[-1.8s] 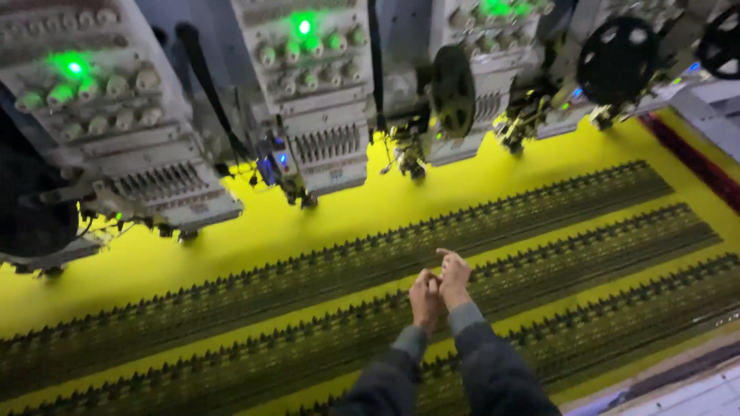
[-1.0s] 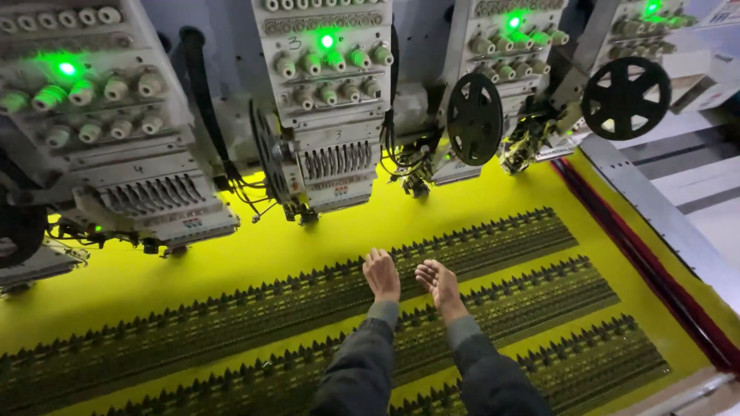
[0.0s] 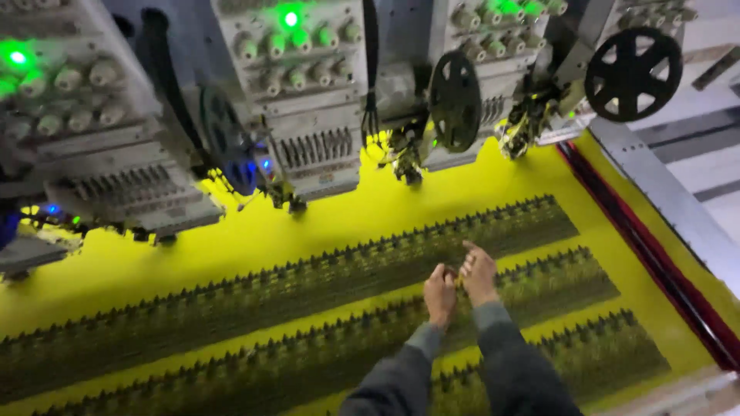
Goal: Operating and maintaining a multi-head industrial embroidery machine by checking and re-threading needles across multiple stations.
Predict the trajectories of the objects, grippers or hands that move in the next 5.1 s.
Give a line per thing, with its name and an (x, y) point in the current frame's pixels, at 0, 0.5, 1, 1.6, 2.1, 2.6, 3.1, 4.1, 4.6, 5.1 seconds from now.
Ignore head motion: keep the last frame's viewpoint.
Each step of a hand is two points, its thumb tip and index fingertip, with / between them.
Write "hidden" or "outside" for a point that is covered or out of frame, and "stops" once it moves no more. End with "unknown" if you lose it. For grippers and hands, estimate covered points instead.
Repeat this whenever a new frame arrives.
left hand: (447, 275)/(452, 275) (490, 220)/(483, 214) (512, 213)/(505, 214) (529, 278)/(540, 280) (478, 273)/(486, 270) (443, 312)/(448, 279) (410, 391)/(412, 339) outside outside outside
right hand: (470, 252)/(463, 243) (530, 235)/(520, 231) (530, 235)/(520, 233) (532, 236)/(518, 231) (487, 279)/(479, 280) (443, 322)/(454, 277) outside/(419, 365) outside outside outside

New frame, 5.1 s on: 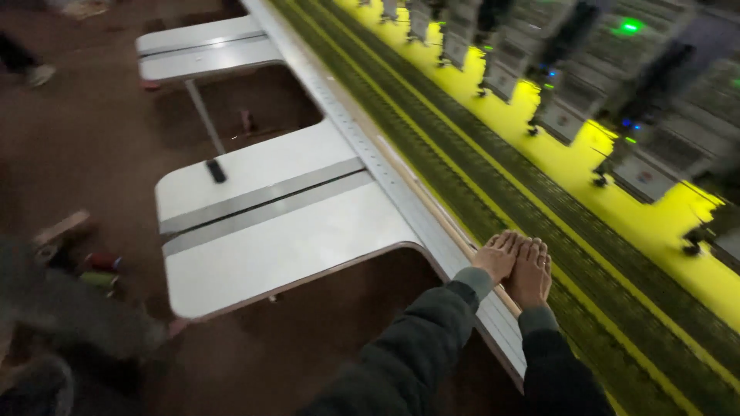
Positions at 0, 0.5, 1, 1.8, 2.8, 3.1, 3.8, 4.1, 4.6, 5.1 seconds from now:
left hand: (507, 274)/(521, 239) (497, 268)/(499, 242) (471, 267)/(468, 235) (429, 272)/(431, 244) (497, 246)/(504, 216) (513, 238)/(519, 224) (551, 230)/(569, 210) (575, 201)/(590, 181) (595, 168)/(617, 152) (640, 99)/(664, 75)
right hand: (500, 281)/(528, 240) (488, 288)/(507, 240) (468, 281)/(476, 234) (422, 286)/(436, 242) (498, 256)/(513, 215) (509, 257)/(529, 222) (553, 225)/(574, 204) (569, 205)/(590, 187) (665, 86)/(669, 88) (676, 74)/(692, 60)

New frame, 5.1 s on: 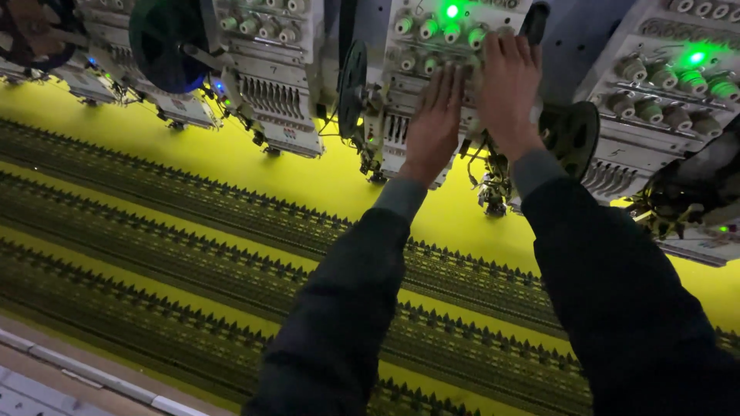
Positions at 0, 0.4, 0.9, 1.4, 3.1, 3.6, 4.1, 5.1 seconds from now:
left hand: (445, 112)/(461, 71) (445, 112)/(462, 67) (442, 116)/(460, 66) (429, 122)/(437, 99) (425, 212)/(442, 190) (424, 218)/(442, 193) (480, 261)/(500, 233) (676, 258)/(709, 238)
right hand: (475, 60)/(487, 33) (478, 42)/(479, 26) (468, 50)/(465, 31) (448, 89)/(452, 65) unknown

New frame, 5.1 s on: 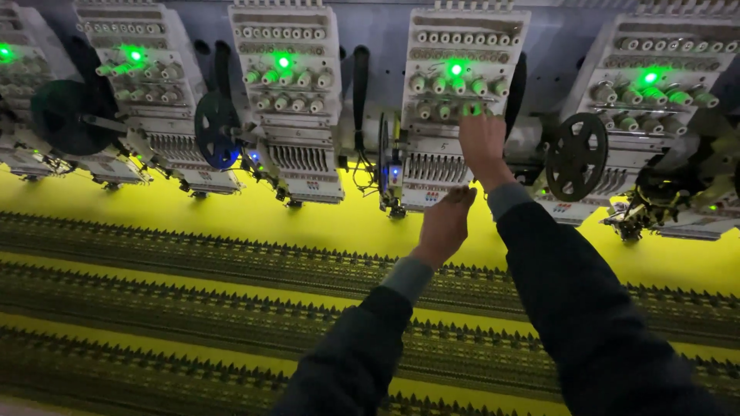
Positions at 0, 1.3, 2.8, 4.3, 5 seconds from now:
left hand: (458, 213)/(474, 193) (480, 229)/(474, 190) (493, 269)/(493, 248) (536, 80)/(538, 82) (533, 47)/(550, 24)
right hand: (471, 126)/(470, 140) (481, 50)/(486, 34) (641, 106)/(657, 94) (525, 117)/(524, 103) (525, 129)/(518, 105)

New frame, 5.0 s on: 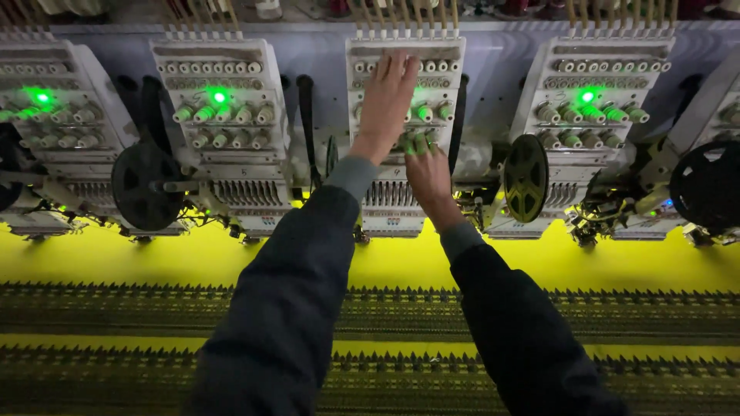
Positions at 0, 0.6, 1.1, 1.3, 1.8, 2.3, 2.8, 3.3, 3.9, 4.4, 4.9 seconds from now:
left hand: (407, 84)/(415, 62) (411, 61)/(410, 47) (404, 69)/(404, 53) (413, 65)/(419, 62) (419, 65)/(415, 57) (398, 60)/(410, 39) (399, 76)/(399, 71) (512, 78)/(529, 54) (521, 62)/(529, 47) (530, 53)/(545, 42) unknown
right hand: (417, 161)/(405, 138) (413, 152)/(402, 131) (412, 156)/(399, 137) (411, 158)/(398, 136) (410, 157)/(399, 134) (460, 183)/(457, 181) (553, 161)/(551, 138) (508, 148)/(519, 133) (511, 143)/(515, 149) (521, 148)/(516, 126) (513, 151)/(513, 133)

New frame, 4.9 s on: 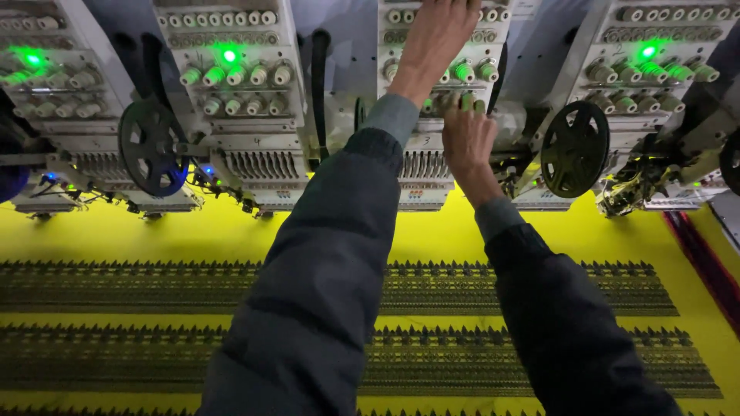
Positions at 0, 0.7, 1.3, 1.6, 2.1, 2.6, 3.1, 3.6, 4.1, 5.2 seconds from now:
right hand: (459, 120)/(459, 101) (458, 108)/(450, 86) (499, 149)/(495, 127) (696, 116)/(690, 118) (685, 115)/(675, 96) (663, 93)/(667, 102) (726, 22)/outside (727, 5)/(730, 3) outside outside

